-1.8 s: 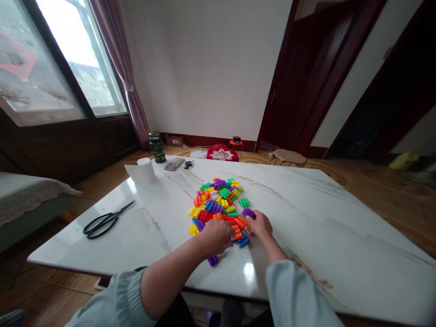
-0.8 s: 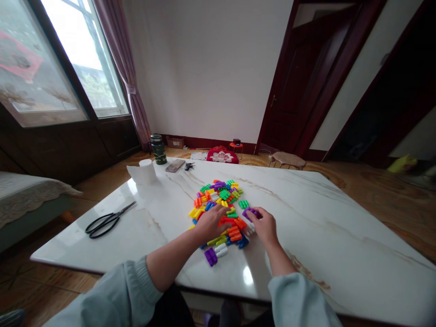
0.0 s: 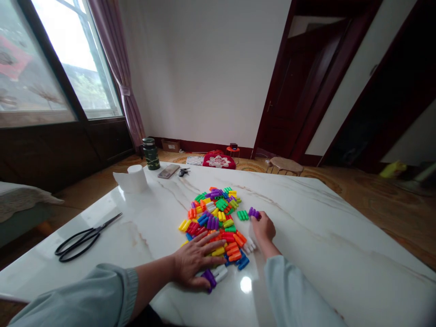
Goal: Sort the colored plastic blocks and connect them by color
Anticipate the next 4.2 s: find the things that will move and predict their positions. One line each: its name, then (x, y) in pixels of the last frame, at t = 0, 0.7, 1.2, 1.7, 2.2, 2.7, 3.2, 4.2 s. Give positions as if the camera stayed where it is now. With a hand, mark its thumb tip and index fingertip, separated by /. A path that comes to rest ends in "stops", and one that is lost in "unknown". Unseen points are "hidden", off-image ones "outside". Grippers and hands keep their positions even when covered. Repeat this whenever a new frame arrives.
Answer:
purple plastic block: (254, 213) (238, 215) stops
green plastic block: (243, 215) (243, 215) (231, 229) (256, 216) (251, 204) stops
green plastic block: (222, 204) (222, 204) (222, 204) (222, 204) (222, 204) (222, 204) (219, 205) (260, 205)
right hand: (254, 217)/(254, 215) (247, 233)/(246, 238) (242, 231)/(230, 224) (261, 219)/(258, 216) (257, 208)/(255, 206) (259, 204)/(262, 199) (222, 208)/(215, 204) (262, 208)/(260, 204)

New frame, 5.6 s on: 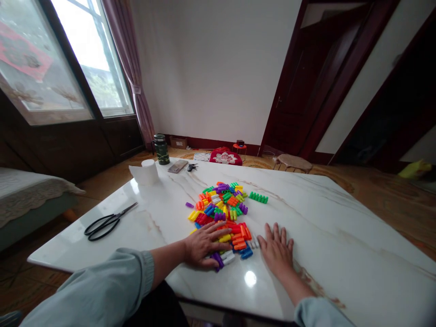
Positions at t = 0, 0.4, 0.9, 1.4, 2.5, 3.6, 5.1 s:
left hand: (218, 269)/(232, 248) (224, 250)/(234, 244) (218, 229)/(222, 236) (221, 239)/(221, 220) (213, 223)/(221, 214) (194, 213)/(202, 197) (204, 220)/(205, 216)

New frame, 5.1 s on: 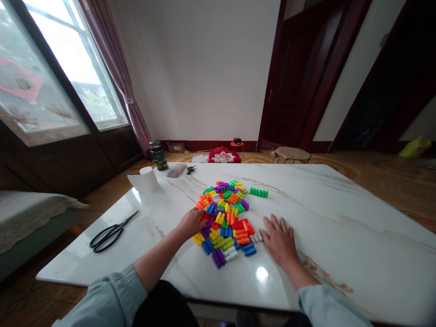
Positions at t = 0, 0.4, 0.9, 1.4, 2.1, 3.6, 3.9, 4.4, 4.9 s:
red plastic block: (205, 217) (206, 217) (206, 211) (220, 222) (236, 224) (254, 195) stops
left hand: (206, 220)/(207, 216) (203, 218)/(205, 219) (204, 214)/(208, 214) (218, 227)/(224, 223) (226, 225)/(230, 221) (214, 233)/(217, 214) stops
right hand: (264, 229)/(265, 218) (264, 230)/(265, 218) (264, 230)/(265, 218) (263, 225)/(264, 219) (240, 222)/(238, 222) (262, 200)/(264, 198) (257, 212)/(258, 214) (237, 225)/(240, 221) (240, 225)/(242, 215)

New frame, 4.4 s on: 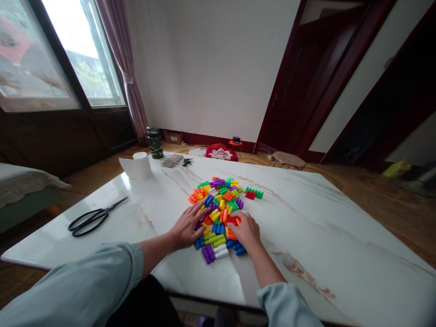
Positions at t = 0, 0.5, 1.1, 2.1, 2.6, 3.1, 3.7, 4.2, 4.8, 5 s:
red plastic block: (208, 221) (208, 221) (208, 221) (208, 221) (208, 221) (206, 219) (203, 219) (225, 216) (264, 212) (267, 210)
red plastic block: (235, 221) (237, 219) (252, 212) (234, 226) (233, 225) (233, 225) (233, 225) (234, 222) (238, 227) (238, 227)
left hand: (206, 227)/(211, 209) (205, 227)/(211, 209) (205, 226)/(210, 209) (196, 208)/(200, 198) (199, 218)/(209, 212) (204, 218)/(208, 214) (206, 208)/(206, 210) (226, 216)/(226, 216) (211, 234)/(216, 214) (211, 232)/(216, 214)
right hand: (230, 223)/(233, 219) (234, 222)/(236, 213) (251, 207)/(252, 206) (228, 226)/(227, 218) (229, 226)/(227, 220) (229, 227)/(226, 221) (229, 226)/(227, 221) (225, 218)/(224, 214) (265, 213)/(264, 210) (269, 211)/(267, 208)

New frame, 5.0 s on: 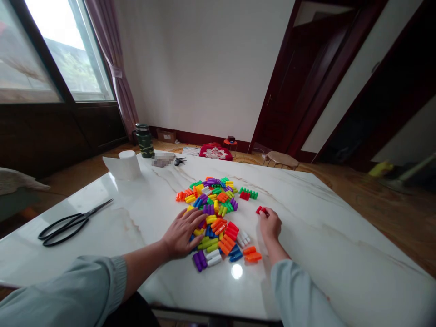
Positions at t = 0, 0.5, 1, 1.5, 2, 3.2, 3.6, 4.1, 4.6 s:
red plastic block: (261, 211) (254, 199) stops
red plastic block: (232, 231) (232, 231) (232, 231) (232, 231) (231, 231) (238, 222) stops
orange plastic block: (226, 244) (226, 244) (226, 244) (226, 244) (226, 244) (221, 238) (241, 219) (247, 202) (244, 198)
right hand: (263, 212)/(261, 209) (255, 200)/(256, 196) (257, 207)/(260, 207) (240, 229)/(239, 223) (236, 237)/(236, 234) (227, 241)/(222, 238) (241, 219)/(239, 216) (249, 203)/(248, 201) (250, 201)/(250, 199)

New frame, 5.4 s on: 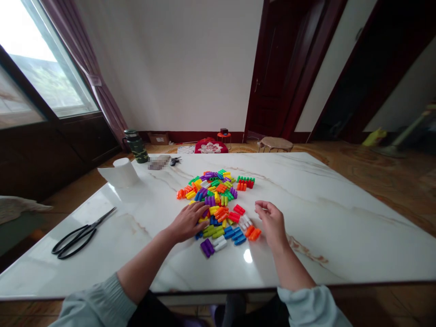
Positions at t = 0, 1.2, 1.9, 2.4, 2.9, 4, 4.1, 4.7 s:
orange plastic block: (253, 233) (232, 222) (231, 218) (230, 221) (231, 222) (229, 211) (232, 207) (261, 193)
orange plastic block: (221, 213) (222, 211) (220, 213) (223, 219) (221, 221) (222, 215) (220, 211) (214, 206)
left hand: (208, 221)/(211, 208) (214, 224)/(226, 217) (211, 215)/(223, 214) (217, 221)/(235, 214) (220, 222)/(230, 218) (229, 221)/(226, 211) (225, 215)/(221, 207) (215, 211)/(211, 202)
right hand: (257, 205)/(256, 204) (236, 218)/(236, 220) (233, 210)/(234, 214) (232, 210)/(231, 216) (232, 210)/(231, 217) (228, 211)/(231, 201) (233, 207)/(234, 200) (260, 194)/(261, 191)

